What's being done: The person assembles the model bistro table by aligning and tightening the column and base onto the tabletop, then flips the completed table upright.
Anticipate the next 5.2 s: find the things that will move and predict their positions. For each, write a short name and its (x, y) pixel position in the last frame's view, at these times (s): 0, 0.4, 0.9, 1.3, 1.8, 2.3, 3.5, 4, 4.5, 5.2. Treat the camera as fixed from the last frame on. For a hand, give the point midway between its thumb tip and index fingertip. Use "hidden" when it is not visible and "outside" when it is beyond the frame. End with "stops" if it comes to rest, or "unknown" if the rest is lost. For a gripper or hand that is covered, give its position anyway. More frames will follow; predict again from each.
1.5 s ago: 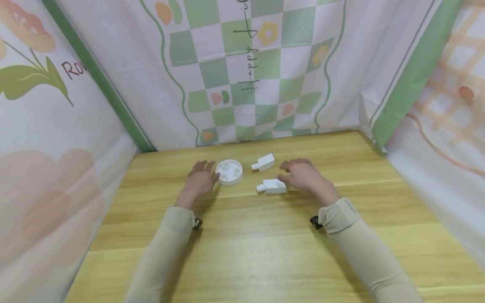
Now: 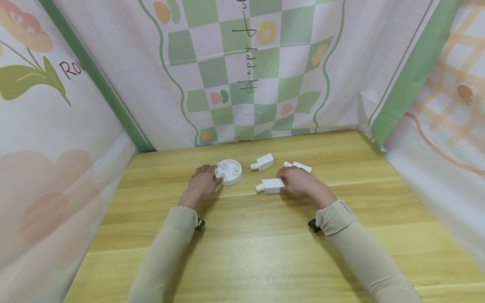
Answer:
white square threaded leg: (271, 186) (268, 185) (266, 178) (264, 173) (258, 167) (250, 163) (242, 161) (238, 161) (235, 162) (234, 162)
right hand: (289, 184) (285, 182) (280, 175) (277, 169) (271, 162) (261, 158) (251, 156) (245, 156) stops

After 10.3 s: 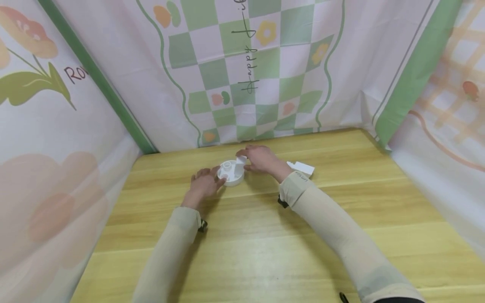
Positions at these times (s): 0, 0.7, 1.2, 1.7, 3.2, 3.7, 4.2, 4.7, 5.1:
right hand: (251, 162) (263, 159) (269, 157) (271, 157) (281, 156) (280, 157) (281, 158) stops

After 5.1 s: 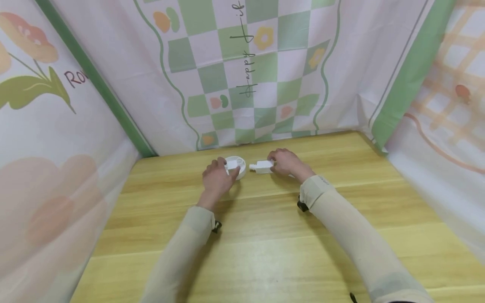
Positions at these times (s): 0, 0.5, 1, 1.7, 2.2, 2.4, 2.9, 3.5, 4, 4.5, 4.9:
white square threaded leg: (262, 167) (262, 167) (264, 167) (267, 166) (268, 164) (267, 164) (264, 163) (256, 164) (252, 164) (248, 160) (248, 162)
right hand: (280, 164) (278, 164) (280, 165) (282, 164) (281, 160) (280, 161) (276, 159) (268, 161) (261, 159) stops

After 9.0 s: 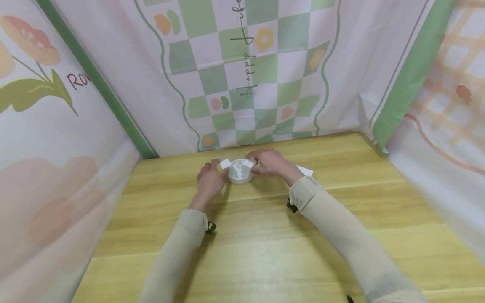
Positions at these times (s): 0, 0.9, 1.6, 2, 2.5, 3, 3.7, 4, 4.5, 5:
white square threaded leg: (228, 167) (227, 164) (228, 162) (227, 162) (227, 161) (227, 162) (226, 161) (230, 158) (233, 156) (238, 156)
white square threaded leg: (248, 167) (247, 168) (242, 173) (242, 173) (242, 173) (241, 171) (241, 171) (239, 171) (237, 171) (235, 170)
left hand: (234, 164) (234, 163) (232, 160) (233, 166) (244, 174) (252, 174) (252, 172) (248, 173) (244, 173) (243, 171)
right hand: (259, 164) (277, 161) (284, 160) (287, 160) (292, 160) (299, 161) (305, 163) (307, 165) (311, 166) (315, 170)

